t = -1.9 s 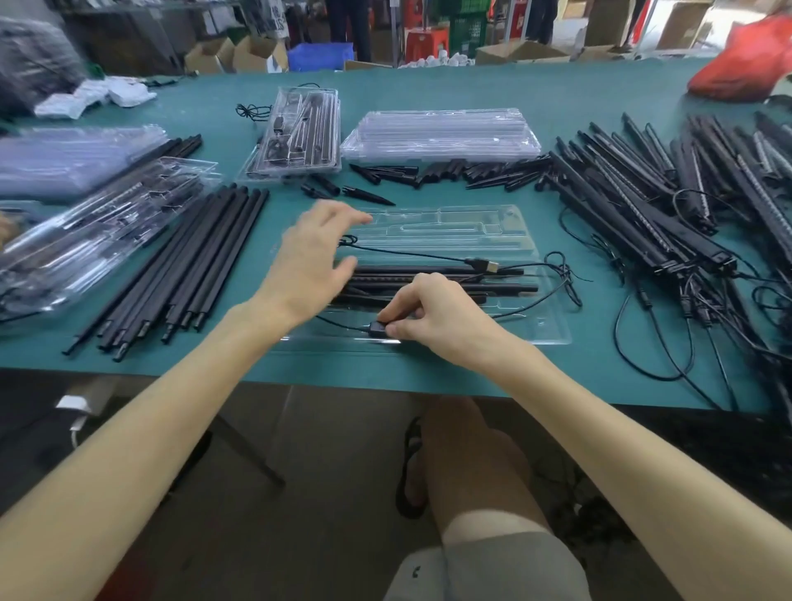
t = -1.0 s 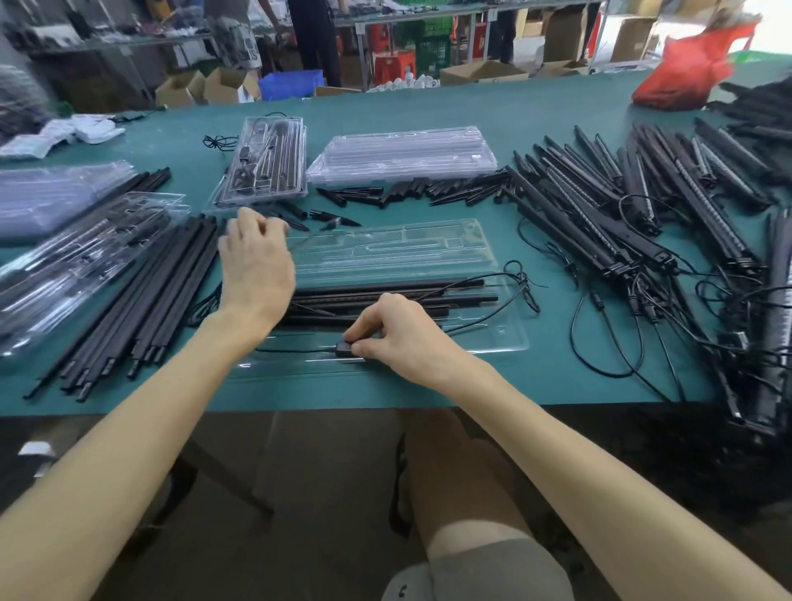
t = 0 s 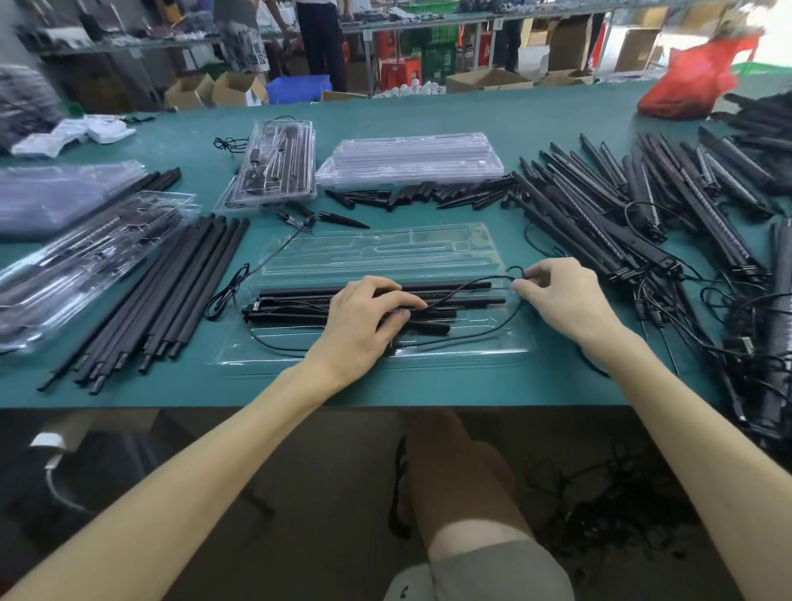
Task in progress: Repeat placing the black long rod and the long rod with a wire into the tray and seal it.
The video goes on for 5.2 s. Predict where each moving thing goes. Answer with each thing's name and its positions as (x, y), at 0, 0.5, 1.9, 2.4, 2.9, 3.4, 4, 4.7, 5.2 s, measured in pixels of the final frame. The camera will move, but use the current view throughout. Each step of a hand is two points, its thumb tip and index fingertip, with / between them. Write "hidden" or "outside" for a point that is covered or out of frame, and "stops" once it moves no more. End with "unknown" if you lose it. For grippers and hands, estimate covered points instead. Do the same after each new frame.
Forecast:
black rod with wire and inline switch: (427, 325) (431, 326) (412, 332) (419, 320) (426, 319) (429, 320) (426, 321) (420, 326) (424, 330)
left hand: (404, 309)/(422, 299) (412, 312)/(426, 310) (434, 358)/(432, 319) (426, 322)/(426, 317) (423, 310)/(424, 315) (420, 317)/(424, 315) (431, 339)/(428, 317) stops
right hand: (517, 281)/(525, 281) (520, 258)/(517, 260) (491, 290)/(479, 296) (467, 316)/(460, 307) (444, 328)/(461, 318) (444, 322)/(460, 339) (436, 324)/(445, 275) (429, 319)/(443, 250) (460, 322)/(475, 335)

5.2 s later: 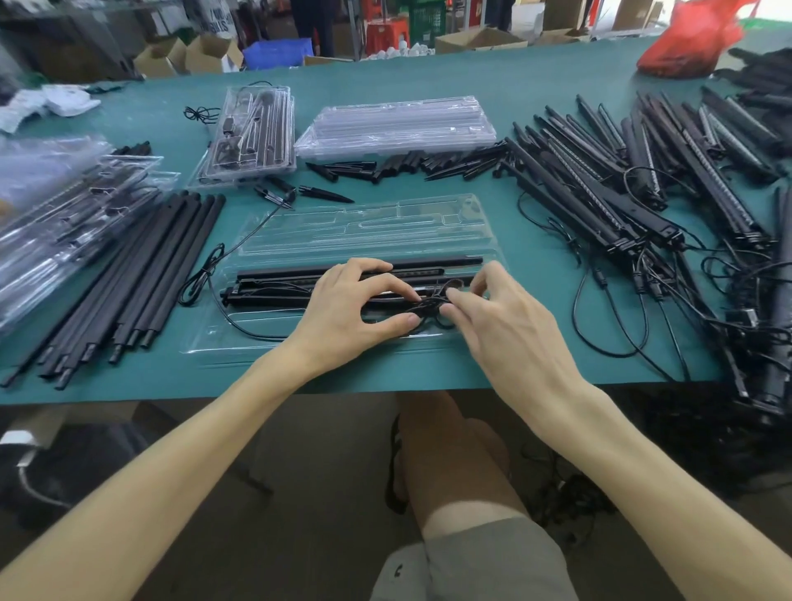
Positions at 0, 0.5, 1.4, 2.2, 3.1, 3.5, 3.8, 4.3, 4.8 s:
black rod with wire and inline switch: (411, 310) (421, 313) (425, 315) (429, 315) (426, 316) (425, 319) (406, 313) (421, 310) (377, 319)
left hand: (416, 315)/(416, 296) (415, 309)/(417, 295) (425, 302)/(416, 296) (425, 310)/(417, 299) (421, 309)/(412, 293) (420, 312)/(410, 298) (421, 313)/(411, 298) (441, 306)/(430, 293) (288, 244)/(295, 232)
right hand: (449, 301)/(465, 313) (445, 316)/(461, 330) (439, 324)/(462, 310) (467, 314)/(466, 296) (485, 307)/(453, 313) (465, 304)/(447, 312) (421, 312)/(452, 317) (438, 315)/(471, 309) (438, 312)/(470, 309)

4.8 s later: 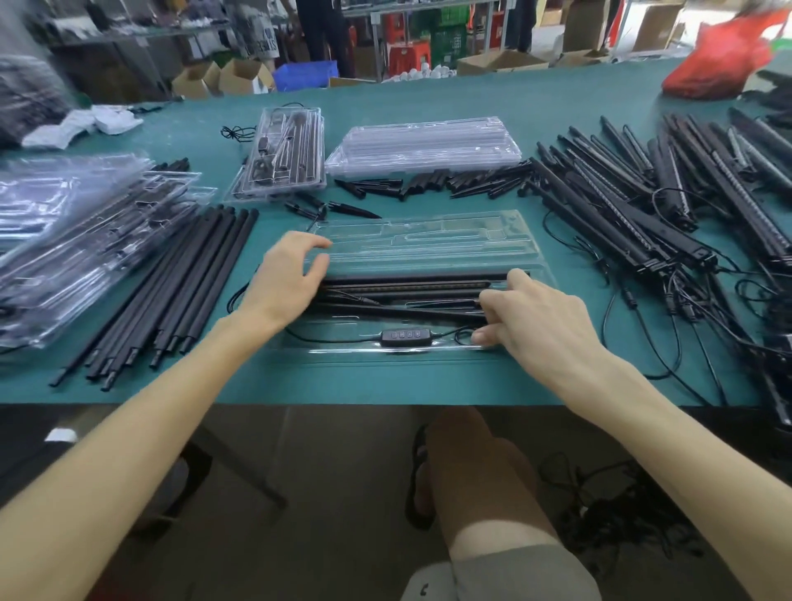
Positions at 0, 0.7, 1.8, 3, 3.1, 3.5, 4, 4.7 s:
clear plastic clamshell tray: (408, 285) (408, 285) (418, 275) (411, 308) (415, 308) (426, 308) (424, 307) (431, 309)
black rod with wire and inline switch: (408, 332) (406, 332) (409, 331) (407, 335) (408, 335) (435, 329) stops
left hand: (323, 258)/(329, 246) (271, 255)/(285, 242) (285, 266)/(291, 224) (396, 297)/(411, 274) (415, 290)/(429, 270) (420, 311)/(433, 281) (424, 315)/(423, 273) (426, 316)/(426, 273)
right hand: (467, 327)/(500, 326) (467, 326)/(500, 322) (470, 326)/(505, 325) (470, 330)/(507, 332) (473, 329)/(507, 332) (491, 369)/(508, 330) (533, 379)/(523, 329) (593, 322)/(595, 305)

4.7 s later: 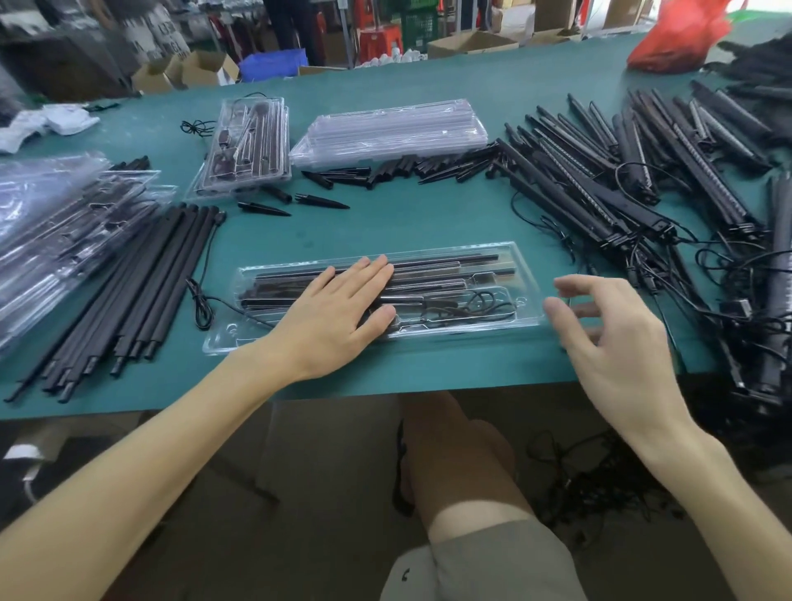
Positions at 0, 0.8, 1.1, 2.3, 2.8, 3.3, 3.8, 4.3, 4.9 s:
clear plastic clamshell tray: (381, 297) (379, 294) (379, 293) (376, 295) (376, 295) (378, 297) (388, 292) (394, 281) (413, 258)
black rod with wire and inline switch: (402, 317) (402, 317) (402, 317) (402, 317) (402, 317) (402, 317) (395, 311) (407, 291) (407, 261)
left hand: (389, 305)/(391, 261) (388, 303)/(392, 258) (388, 305)/(393, 258) (389, 307)/(393, 259) (387, 305)/(390, 260) (388, 305)/(392, 261) (381, 332)/(379, 303) (376, 298)/(377, 292) (389, 260)/(389, 242)
right hand: (553, 300)/(556, 283) (518, 290)/(522, 308) (517, 296)/(522, 311) (516, 299)/(524, 314) (518, 299)/(523, 313) (513, 298)/(519, 316) (523, 287)/(521, 301) (547, 268)/(544, 283) (599, 242)/(599, 237)

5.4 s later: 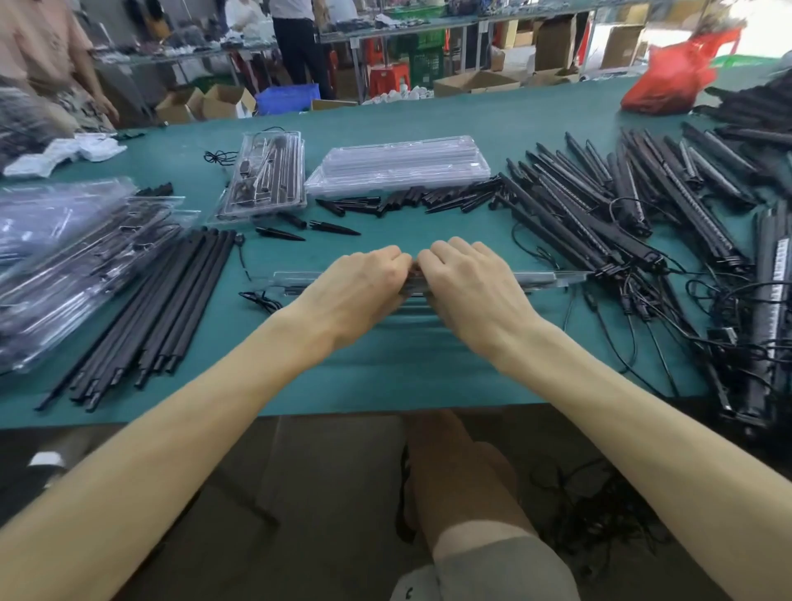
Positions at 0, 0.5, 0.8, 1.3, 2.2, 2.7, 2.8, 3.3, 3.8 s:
black rod with wire and inline switch: (415, 283) (416, 297) (417, 295) (405, 268) (412, 268) (413, 270) (412, 273) (409, 257) (411, 261)
left hand: (403, 282)/(397, 277) (392, 297)/(389, 291) (393, 301)/(386, 292) (392, 275)/(383, 260) (397, 280)/(390, 262) (400, 283)/(396, 265) (404, 287)/(396, 267) (396, 273)/(392, 265) (400, 282)/(391, 270)
right hand: (447, 280)/(431, 277) (444, 299)/(444, 289) (440, 299)/(445, 294) (431, 261)/(431, 260) (421, 275)/(434, 264) (424, 276)/(434, 266) (421, 278)/(433, 269) (427, 268)/(439, 260) (426, 276)/(443, 261)

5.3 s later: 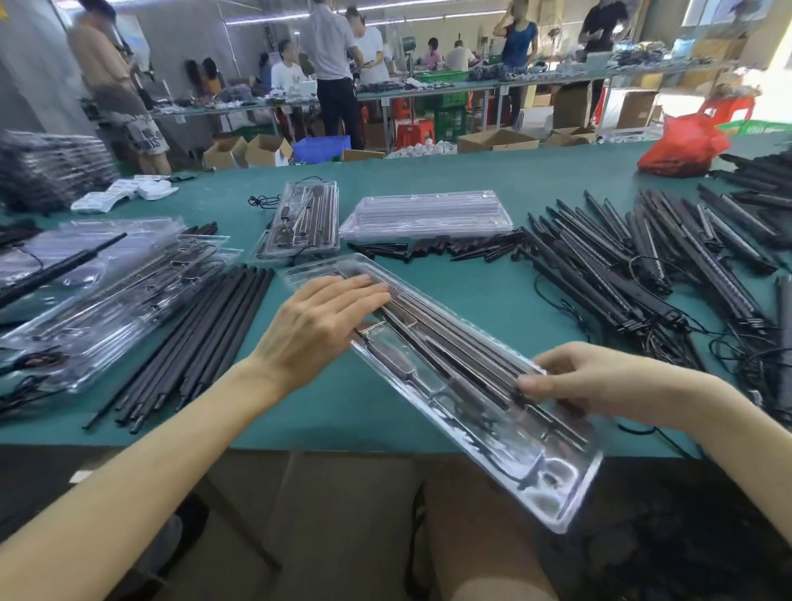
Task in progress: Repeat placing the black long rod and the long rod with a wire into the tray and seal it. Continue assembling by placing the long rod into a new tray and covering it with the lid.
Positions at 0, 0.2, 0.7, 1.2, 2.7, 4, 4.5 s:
clear plastic clamshell tray: (452, 372) (453, 367) (415, 217) (315, 133) (293, 196) stops
black rod with wire and inline switch: (427, 378) (435, 367) (403, 221) (299, 144) (279, 198) stops
empty clear plastic tray: (427, 212) (427, 212) (427, 212) (427, 212) (427, 212) (377, 151) (374, 125)
left hand: (354, 314)/(384, 290) (351, 334)/(362, 278) (358, 318)/(347, 298) (362, 302)/(359, 298) (364, 303)/(358, 288) stops
right hand: (508, 384)/(517, 405) (504, 379)/(496, 398) (491, 248)/(478, 270) (342, 157)/(349, 176) (415, 231)/(418, 231) (455, 215)/(441, 212) (451, 192)/(441, 190)

